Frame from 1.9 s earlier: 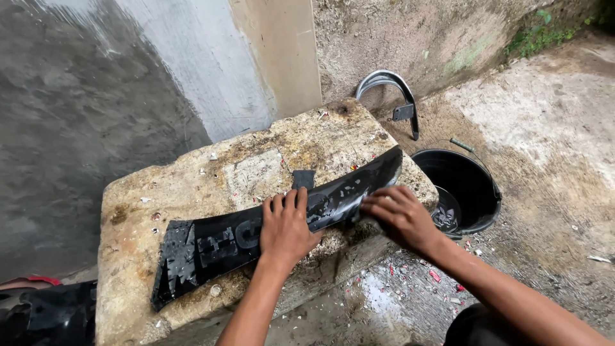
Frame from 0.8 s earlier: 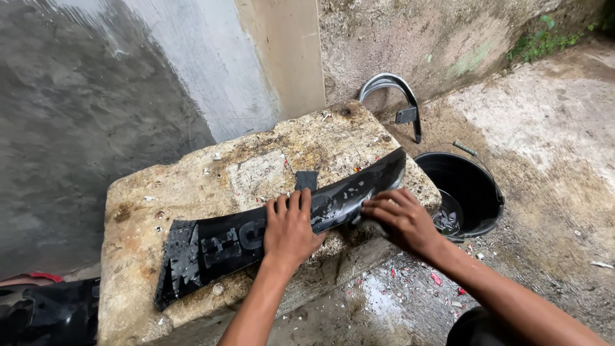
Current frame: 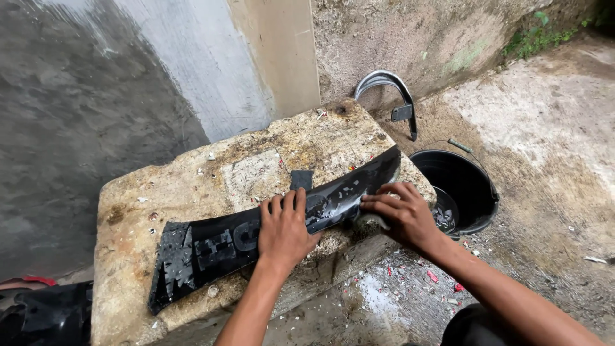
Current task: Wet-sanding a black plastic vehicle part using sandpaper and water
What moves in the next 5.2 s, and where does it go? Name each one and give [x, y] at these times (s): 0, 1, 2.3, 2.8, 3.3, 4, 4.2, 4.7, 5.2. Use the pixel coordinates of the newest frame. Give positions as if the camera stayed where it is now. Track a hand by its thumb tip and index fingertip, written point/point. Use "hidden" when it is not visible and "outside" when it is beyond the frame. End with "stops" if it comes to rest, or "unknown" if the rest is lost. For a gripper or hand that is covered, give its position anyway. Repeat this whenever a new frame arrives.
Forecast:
folded gray sandpaper: [372, 219] [371, 217] [379, 199] [376, 208] [363, 226] [389, 223] [411, 178] [362, 211] [354, 222]
right hand: [368, 210]/[363, 207] [365, 213]/[362, 205] [376, 194]/[370, 186] [368, 202]/[363, 194] [357, 224]/[353, 218] [390, 230]/[370, 212] [405, 187]/[403, 169] [362, 224]/[367, 195] [357, 231]/[360, 206]

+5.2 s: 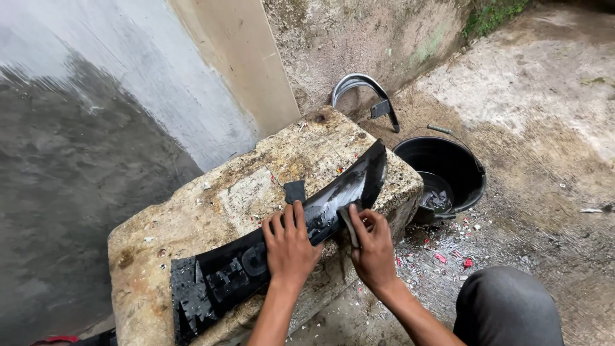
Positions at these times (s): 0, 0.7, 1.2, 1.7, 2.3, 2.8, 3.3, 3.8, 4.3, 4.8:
folded gray sandpaper: [348, 222] [354, 197] [343, 218] [345, 216] [358, 208] [343, 227] [351, 217] [362, 199] [357, 208] [345, 231]
right hand: [353, 230]/[350, 206] [350, 210]/[359, 186] [340, 235]/[351, 210] [342, 232]/[355, 209] [353, 218]/[365, 196] [338, 242]/[350, 217] [348, 230]/[355, 209] [363, 209]/[368, 189] [354, 218]/[362, 197] [342, 242]/[352, 219]

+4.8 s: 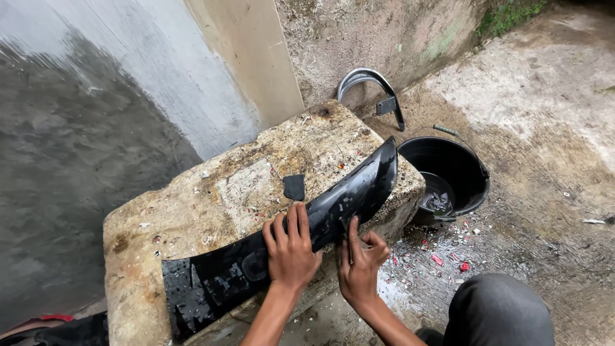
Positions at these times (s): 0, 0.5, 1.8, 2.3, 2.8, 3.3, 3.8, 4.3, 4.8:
folded gray sandpaper: [346, 231] [355, 220] [347, 217] [364, 203] [365, 204] [355, 223] [344, 230] [358, 216] [361, 206]
right hand: [342, 242]/[354, 219] [353, 226]/[362, 208] [346, 228]/[356, 206] [361, 211]/[367, 191] [361, 211]/[372, 190] [350, 235]/[363, 213] [342, 232]/[350, 214] [367, 221]/[358, 197] [364, 212]/[361, 192]

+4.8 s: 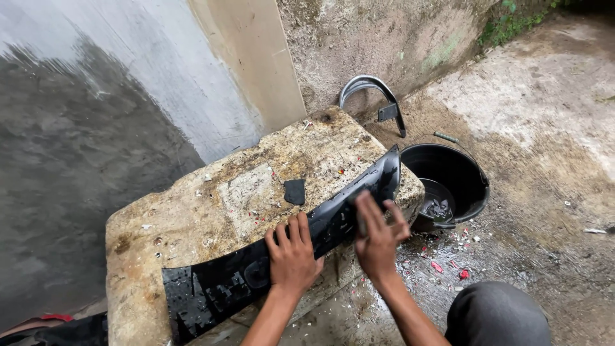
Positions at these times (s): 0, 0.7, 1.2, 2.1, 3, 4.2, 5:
long curved black plastic vehicle panel: [288, 244] [285, 238] [277, 237] [280, 240] [277, 237] stops
folded gray sandpaper: [359, 210] [355, 185] [326, 197] [329, 219] [331, 210] [326, 205] [345, 190]
left hand: [322, 250]/[297, 211] [313, 249]/[296, 205] [314, 245]/[292, 205] stops
right hand: [362, 216]/[359, 197] [355, 191]/[337, 181] [335, 204]/[321, 198] [337, 208]/[327, 210] [335, 202]/[322, 203] [337, 202]/[322, 197] [353, 196]/[336, 179]

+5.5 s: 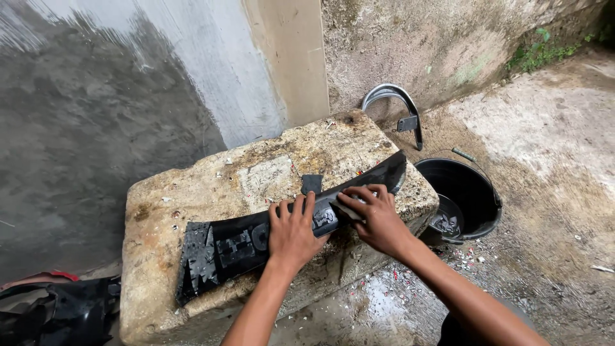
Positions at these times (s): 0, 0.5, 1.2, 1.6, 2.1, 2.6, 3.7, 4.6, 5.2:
folded gray sandpaper: [348, 208] [339, 196] [341, 209] [340, 213] [342, 202] [342, 193] [339, 216] [339, 212] [338, 196]
right hand: [359, 222]/[339, 198] [336, 201]/[338, 181] [335, 222]/[344, 197] [334, 227]/[344, 201] [340, 208]/[343, 190] [338, 200]/[343, 183] [338, 230]/[339, 208] [336, 223]/[338, 205] [335, 205]/[339, 188]

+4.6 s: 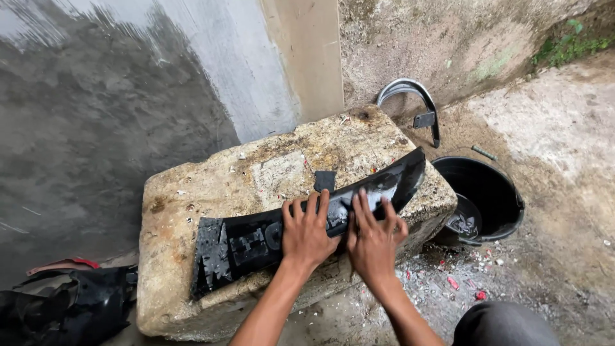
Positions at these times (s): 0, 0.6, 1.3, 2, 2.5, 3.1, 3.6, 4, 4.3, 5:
folded gray sandpaper: [354, 205] [354, 188] [402, 173] [357, 191] [355, 208] [355, 190] [354, 184] [352, 184] [350, 200] [349, 206]
right hand: [351, 215]/[353, 197] [351, 197]/[354, 179] [399, 182]/[401, 167] [354, 205]/[356, 187] [352, 230]/[358, 206] [357, 206]/[356, 185] [354, 196]/[354, 180] [353, 198]/[353, 179] [351, 218]/[353, 193] [349, 228]/[351, 205]

